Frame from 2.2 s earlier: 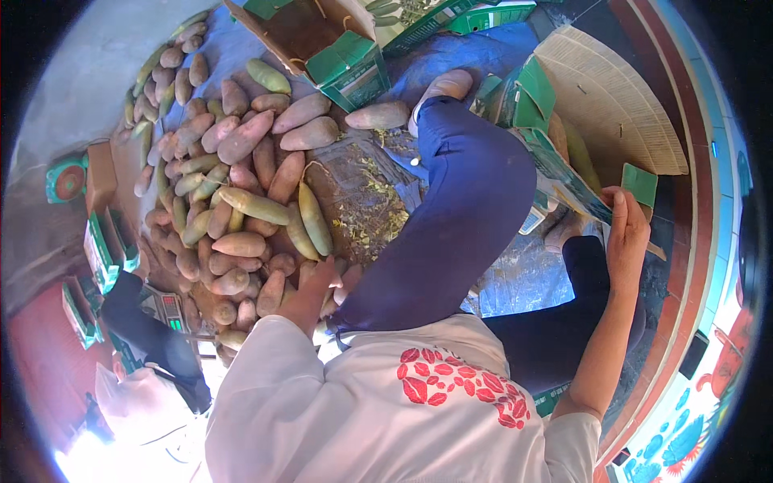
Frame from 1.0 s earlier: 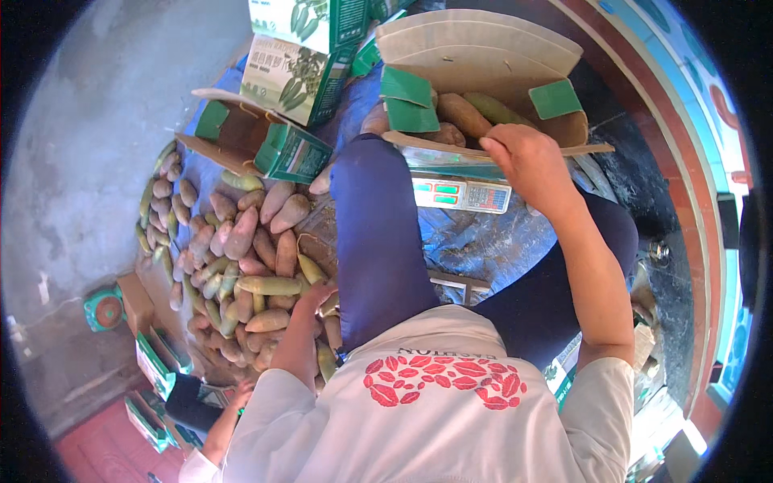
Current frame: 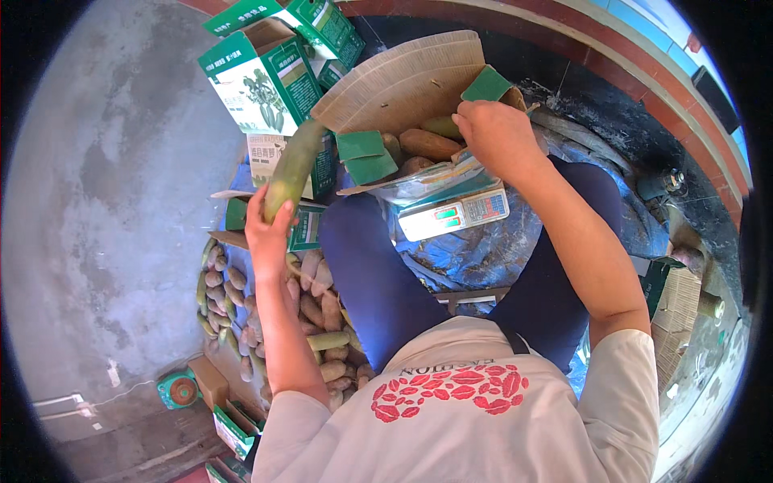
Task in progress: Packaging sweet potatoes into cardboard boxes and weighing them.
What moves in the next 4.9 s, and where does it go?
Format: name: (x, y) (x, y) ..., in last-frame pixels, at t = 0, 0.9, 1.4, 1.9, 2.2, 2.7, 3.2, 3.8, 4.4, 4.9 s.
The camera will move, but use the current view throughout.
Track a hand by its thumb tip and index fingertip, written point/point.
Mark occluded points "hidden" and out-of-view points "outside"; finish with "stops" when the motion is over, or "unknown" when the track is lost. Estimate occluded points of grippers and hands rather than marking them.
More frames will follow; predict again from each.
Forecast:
green cardboard produce box: (417, 127) (417, 116) (416, 127) (408, 135) (407, 138) (403, 123) (422, 126) (455, 130) (618, 203) (622, 210)
long green root vegetable: (294, 169) (586, 219) stops
left hand: (285, 202)/(270, 189) (391, 149)/(387, 124) (347, 152)/(342, 143) (348, 150)/(345, 142) (365, 148)/(360, 144) (397, 193)/(387, 170) (386, 190)/(382, 175) (396, 173)/(392, 172) (550, 131)/(551, 126) (434, 134)/(434, 130)
right hand: (460, 118)/(471, 124) (463, 125)/(474, 127) (456, 124)/(468, 124) (441, 114)/(451, 109) (451, 105)/(464, 100) (450, 77)/(453, 66) (429, 65)/(430, 62) (499, 95)/(501, 94) (649, 241)/(648, 243) (682, 309)/(699, 304)

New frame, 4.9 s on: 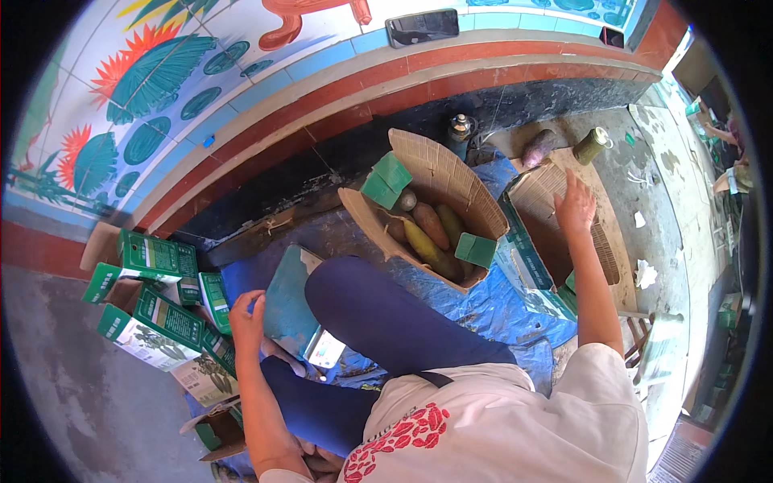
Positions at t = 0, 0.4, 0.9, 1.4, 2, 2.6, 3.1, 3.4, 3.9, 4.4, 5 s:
green cardboard produce box: (553, 238) (550, 240) (566, 222) (390, 360) (226, 311) (261, 310) (258, 296) (259, 292) (254, 290) (247, 289) (248, 289)
left hand: (264, 299)/(264, 295) (258, 308)/(259, 305) (248, 321)/(247, 317) (240, 321)/(237, 314) (209, 365)/(208, 352) (215, 350)/(207, 348) (230, 348)/(223, 346) (231, 347)/(223, 344) (224, 346)/(219, 345) stops
right hand: (561, 195)/(571, 173) (583, 224)/(593, 213) (615, 179)/(616, 182) (509, 58)/(511, 55) (182, 248)/(181, 246) (221, 283)/(216, 279) (291, 226)/(277, 215) (457, 150)/(463, 136) (492, 206)/(503, 199) (482, 255)/(486, 252) (476, 259)/(473, 264)

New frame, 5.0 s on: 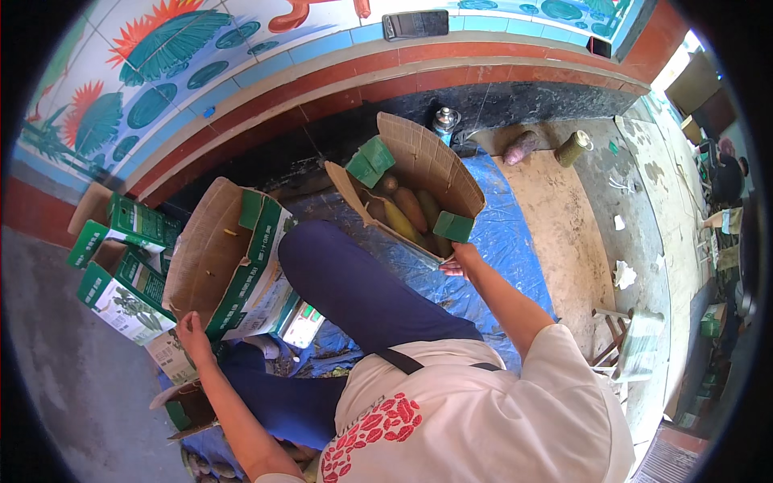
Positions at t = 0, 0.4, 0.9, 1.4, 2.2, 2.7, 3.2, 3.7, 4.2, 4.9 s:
green cardboard produce box: (407, 193) (411, 191) (515, 227) (516, 231) (516, 231) (516, 231) (516, 231) (516, 231) hidden hidden
left hand: (196, 314)/(194, 314) (195, 315)/(194, 315) (200, 306)/(199, 305) (188, 320)/(187, 320) (199, 313)/(195, 313) (200, 309)/(197, 306) (236, 318)/(224, 304) (234, 314)/(233, 309) (238, 314)/(237, 311) (265, 429)/(263, 430)
right hand: (453, 245)/(450, 251) (466, 243)/(460, 244) (574, 264)/(572, 262) (604, 220)/(607, 220) (529, 438)/outside (398, 323)/(374, 362) (333, 308)/(290, 337) (225, 260)/(221, 247) (264, 260)/(265, 256) (267, 256)/(262, 245)

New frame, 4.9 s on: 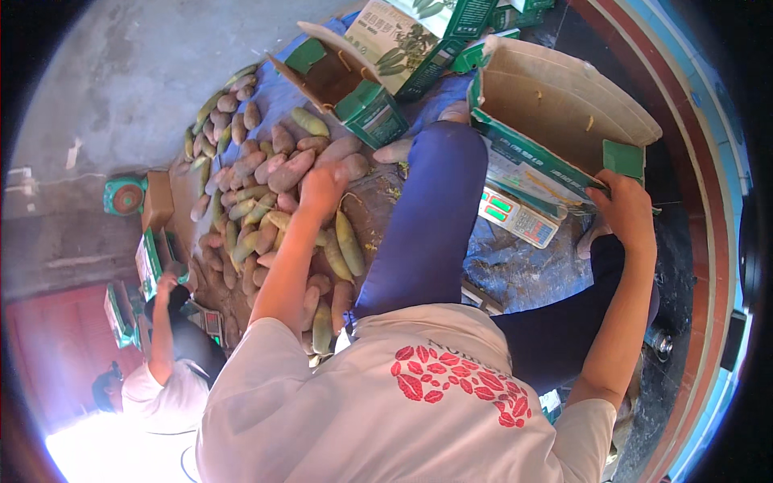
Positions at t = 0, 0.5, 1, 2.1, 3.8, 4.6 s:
long green root vegetable: (290, 225) (290, 225) (293, 226) (334, 226) (545, 127) (572, 149)
left hand: (346, 174)/(343, 170) (344, 277)/(336, 266) (338, 247)/(319, 233) (377, 245)/(372, 239) (505, 123)/(520, 98) (567, 150)/(572, 147)
right hand: (595, 191)/(603, 183) (602, 185)/(609, 177) (609, 180)/(616, 170) (608, 176)/(614, 167) (590, 189)/(597, 180) (591, 187)/(597, 184)

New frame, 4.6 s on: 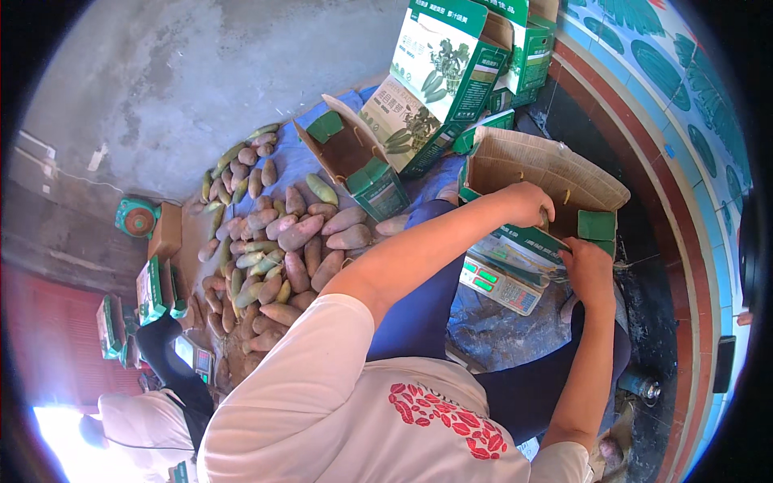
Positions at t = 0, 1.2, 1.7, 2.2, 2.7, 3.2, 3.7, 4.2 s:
green root vegetable with a thin tail: (346, 302) (346, 302) (346, 302) (351, 315) (365, 316) (364, 320) (368, 290) (377, 177)
left hand: (544, 222)/(550, 220) (353, 316)/(351, 307) (354, 312)/(345, 298) (363, 296)/(343, 283) (379, 301)/(371, 290) (383, 301)/(377, 302) (354, 269)/(355, 276) (315, 185)/(339, 177)
right hand: (565, 253)/(571, 250) (579, 255)/(584, 253) (592, 257)/(595, 255) (596, 252)/(598, 249) (597, 251)/(597, 245) (590, 250)/(590, 242) (579, 251)/(580, 246) (572, 254)/(575, 246)

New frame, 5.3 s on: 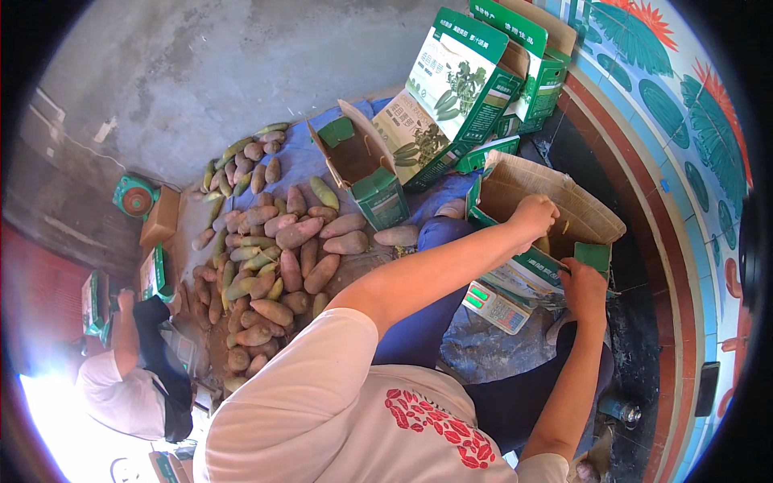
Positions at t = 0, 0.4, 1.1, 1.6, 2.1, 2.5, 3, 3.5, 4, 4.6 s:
green root vegetable with a thin tail: (540, 242) hidden hidden hidden hidden hidden hidden hidden hidden (497, 247)
brownish sweet potato: hidden hidden hidden hidden hidden (343, 381) (362, 275) (524, 215) hidden hidden
left hand: (555, 204)/(561, 217) (450, 209)/(454, 205) (366, 356)/(367, 346) (369, 374)/(373, 370) (368, 370)/(370, 364) (359, 378)/(359, 368) (360, 285)/(358, 275) (518, 217)/(518, 192) (428, 186)/(429, 175) (409, 248)/(405, 229)
right hand: (564, 275)/(567, 266) (565, 275)/(567, 266) (575, 277)/(577, 270) (576, 278)/(577, 267) (577, 275)/(578, 263) (579, 275)/(580, 264) (567, 271)/(570, 262) (564, 270)/(567, 265) (563, 279)/(567, 271) (564, 295)/(564, 275)

